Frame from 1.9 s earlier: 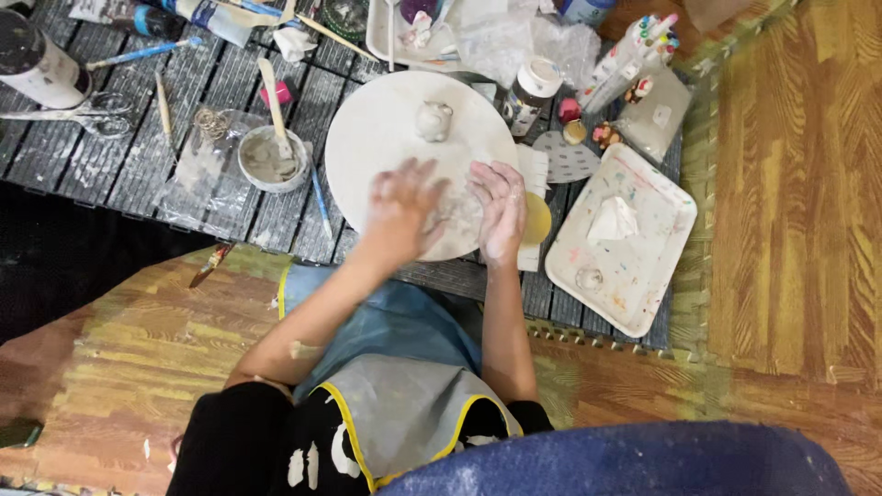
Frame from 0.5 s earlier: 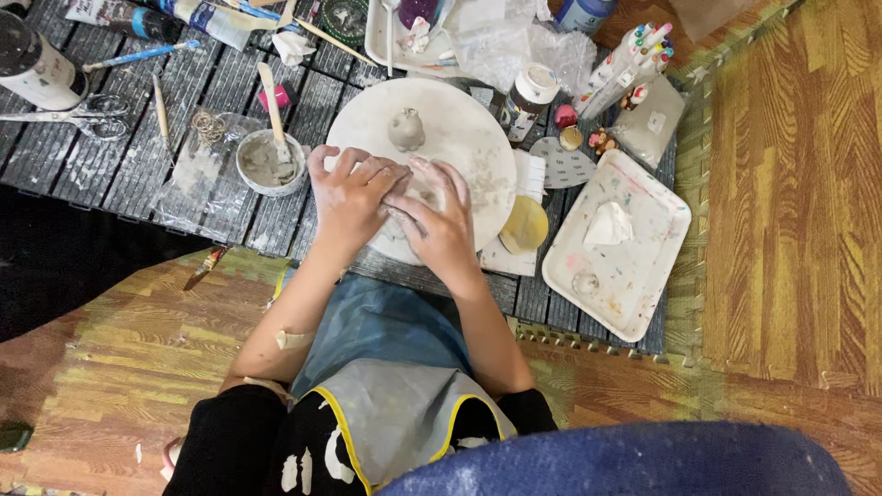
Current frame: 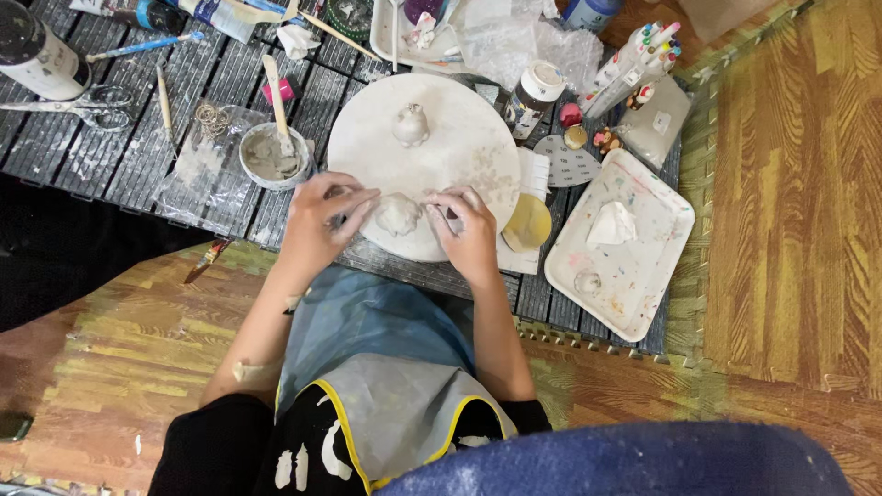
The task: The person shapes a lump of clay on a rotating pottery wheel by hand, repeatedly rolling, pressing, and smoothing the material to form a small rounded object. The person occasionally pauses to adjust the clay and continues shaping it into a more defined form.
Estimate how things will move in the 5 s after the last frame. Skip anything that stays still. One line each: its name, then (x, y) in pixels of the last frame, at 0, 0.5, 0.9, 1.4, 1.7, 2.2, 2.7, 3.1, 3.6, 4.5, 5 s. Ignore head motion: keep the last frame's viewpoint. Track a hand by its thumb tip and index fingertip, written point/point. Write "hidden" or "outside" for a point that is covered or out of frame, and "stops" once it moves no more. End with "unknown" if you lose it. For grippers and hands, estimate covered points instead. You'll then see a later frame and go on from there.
grey clay lump: (397, 214) (397, 214) (397, 214) (378, 192) (380, 195) (384, 213) (370, 203) (432, 216) (507, 232) (531, 239) (454, 256)
round white pottery wheel: (423, 167) (422, 171) (424, 169) (423, 172) (416, 168) (416, 168) (416, 168) (416, 168) (427, 173) (431, 166) (447, 171)
small rounded clay figurine: (411, 125) (411, 125) (411, 125) (411, 125) (411, 125) (411, 125) (411, 125) (411, 125) (411, 146) (469, 132) (487, 152)
left hand: (370, 210)/(375, 193) (365, 228)/(372, 211) (364, 226)/(368, 202) (373, 216)/(364, 174) (378, 223)/(392, 181) (386, 231)/(371, 197) (366, 243)/(346, 196) (314, 224)/(300, 197) (417, 252)/(424, 228) (392, 216)/(391, 188) (430, 255)/(445, 186)
right hand: (430, 208)/(433, 198) (430, 222)/(435, 191) (424, 222)/(432, 197) (402, 201)/(389, 167) (402, 199)/(390, 174) (415, 216)/(407, 194) (361, 201)/(373, 177) (348, 196)/(355, 170) (528, 223)/(518, 206) (506, 223)/(524, 219) (469, 270)/(491, 196)

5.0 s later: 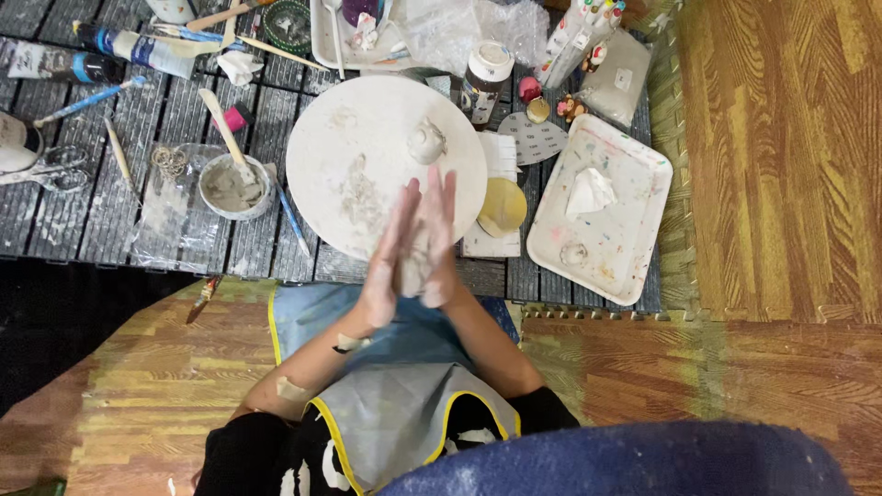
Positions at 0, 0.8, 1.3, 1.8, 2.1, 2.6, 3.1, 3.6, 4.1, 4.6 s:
grey clay lump: (413, 259) (404, 245) (399, 244) (474, 208) (459, 211) (422, 238) (402, 238) (415, 234) (424, 232) (358, 199)
left hand: (385, 263)/(397, 188) (375, 226)/(398, 152) (380, 198)/(400, 216) (394, 225)/(414, 182) (359, 196)/(384, 169) (429, 246)/(443, 204) (374, 205)/(409, 159) (349, 221)/(376, 138) (429, 235)/(435, 213) (329, 171)/(351, 188)
right hand: (434, 270)/(447, 189) (400, 295)/(425, 200) (394, 266)/(398, 217) (485, 189)/(467, 208) (459, 204)/(459, 187) (461, 234)/(441, 172) (410, 284)/(427, 194) (416, 241)/(416, 179) (490, 191)/(495, 127) (431, 199)/(439, 171)

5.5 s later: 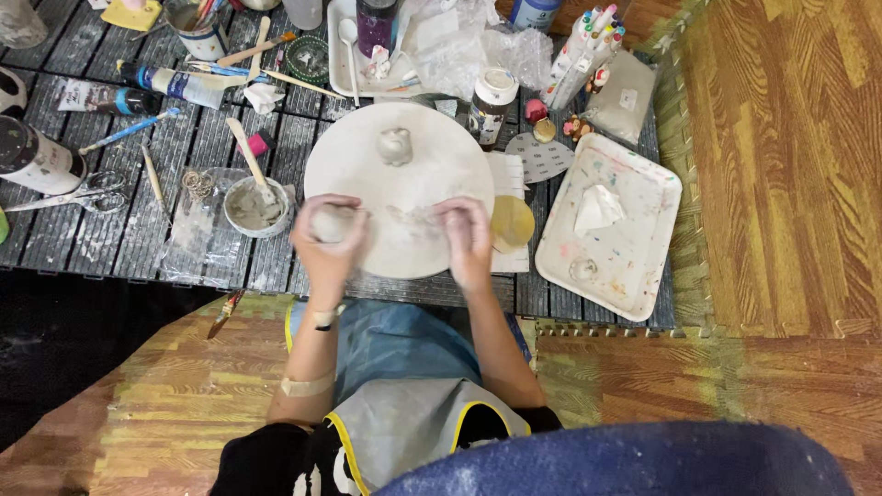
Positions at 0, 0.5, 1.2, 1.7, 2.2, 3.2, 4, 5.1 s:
grey clay lump: (331, 223) (419, 238) (428, 233) (425, 233) (425, 232) (368, 227) (412, 243) (448, 214)
small rounded clay figurine: (394, 145) (370, 167) stops
left hand: (361, 216)/(346, 202) (433, 265)/(407, 219) (426, 252)/(412, 209) (428, 250)/(411, 212) (432, 253)/(411, 211) (344, 212)/(364, 195) (411, 247)/(405, 223) (450, 253)/(434, 194)
right hand: (448, 215)/(444, 202) (424, 243)/(415, 211) (413, 245)/(423, 203) (419, 239)/(419, 210) (457, 215)/(432, 192) (377, 252)/(382, 238) (405, 253)/(418, 219) (448, 203)/(446, 193)

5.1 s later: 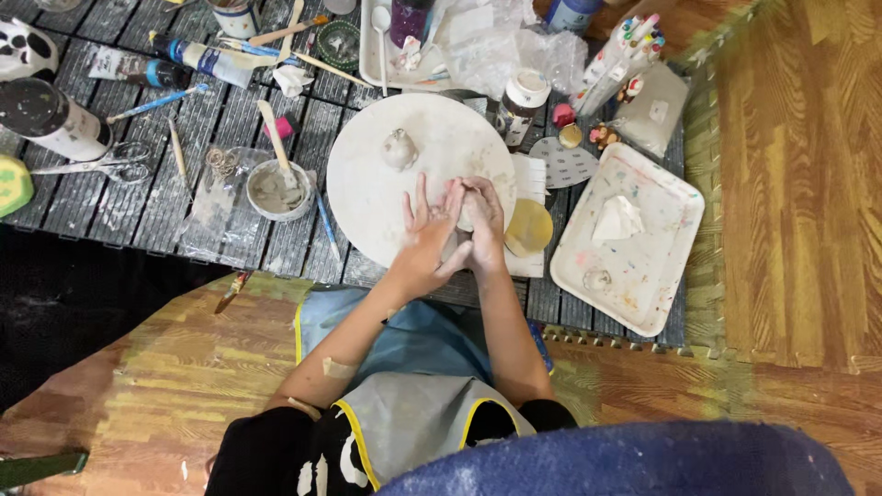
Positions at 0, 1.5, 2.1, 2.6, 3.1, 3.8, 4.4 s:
grey clay lump: (467, 211) (441, 223) hidden hidden (466, 219) (473, 208) (444, 230)
left hand: (466, 250)/(455, 190) (385, 228)/(411, 177) (362, 234)/(372, 191) (391, 230)/(407, 205) (390, 233)/(407, 209) (362, 247)/(396, 203) (461, 258)/(438, 200)
right hand: (468, 200)/(466, 190) (433, 236)/(444, 189) (406, 242)/(422, 191) (453, 203)/(471, 170) (452, 221)/(466, 187) (457, 207)/(468, 172) (494, 206)/(458, 179)

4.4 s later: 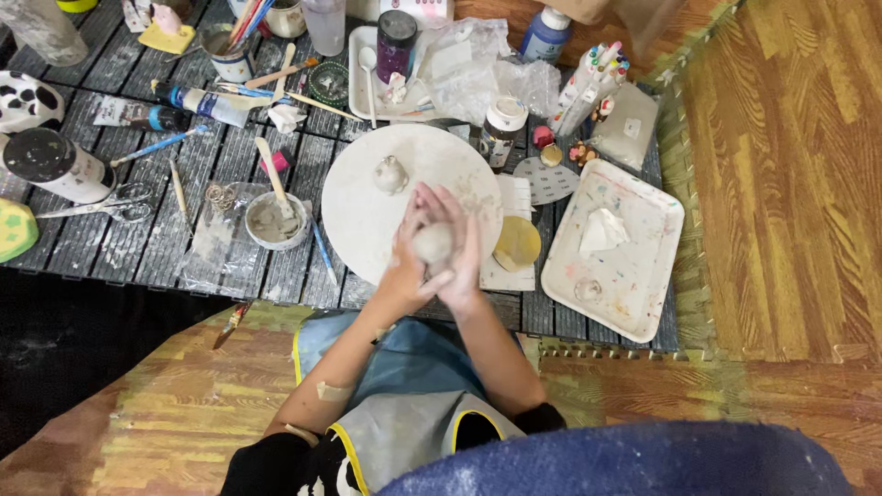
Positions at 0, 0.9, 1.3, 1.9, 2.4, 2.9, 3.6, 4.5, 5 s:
grey clay lump: (433, 242) (414, 242) (427, 240) (444, 245) (436, 229) (462, 234) (456, 226) (439, 225) (431, 231)
left hand: (449, 268)/(426, 214) (432, 250)/(414, 223) (443, 261)/(409, 206) (433, 262)/(438, 225) (436, 258)/(423, 212) (443, 269)/(432, 222) (440, 257)/(433, 216) (430, 255)/(428, 215) (426, 248)/(417, 220)
right hand: (479, 218)/(444, 195) (405, 255)/(411, 212) (432, 234)/(428, 216) (458, 225)/(440, 223) (436, 230)/(437, 206) (489, 216)/(464, 206) (447, 227)/(447, 209) (447, 223)/(438, 210) (435, 228)/(428, 218)

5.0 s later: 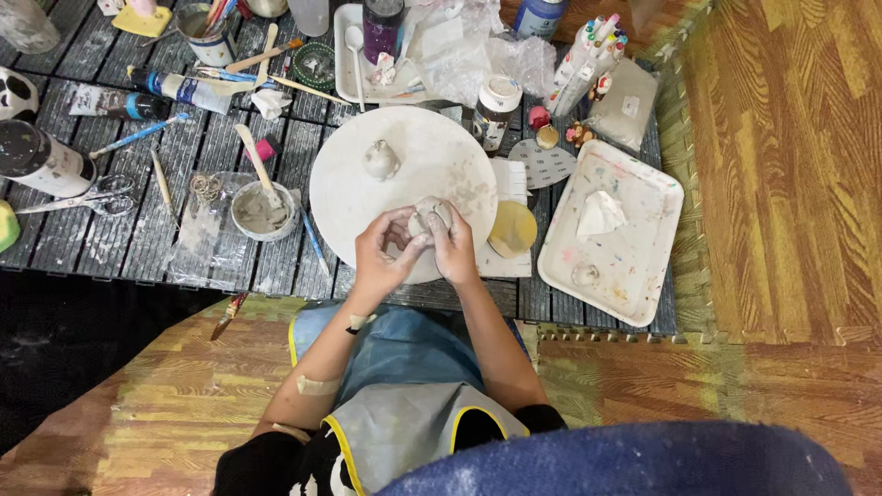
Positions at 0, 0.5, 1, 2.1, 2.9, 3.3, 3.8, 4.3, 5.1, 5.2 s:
grey clay lump: (429, 219) (411, 210) (426, 211) (415, 203) (410, 217) (407, 225) (418, 207) (446, 213) (483, 197) (478, 199)
small rounded clay figurine: (382, 160) (382, 160) (382, 160) (382, 160) (382, 160) (382, 160) (382, 160) (382, 160) (400, 156) (404, 154)
left hand: (424, 237)/(413, 209) (403, 222)/(396, 202) (410, 232)/(403, 211) (393, 219)/(391, 198) (405, 236)/(398, 198) (404, 235)/(402, 208) (406, 231)/(403, 194) (410, 238)/(420, 214) (375, 211)/(384, 206) (365, 205)/(374, 199)
right hand: (433, 215)/(425, 205) (416, 227)/(421, 195) (429, 210)/(428, 193) (446, 204)/(433, 190) (407, 237)/(417, 189) (410, 234)/(416, 211) (432, 212)/(438, 181) (427, 221)/(439, 190) (505, 175)/(494, 174) (495, 177)/(491, 177)

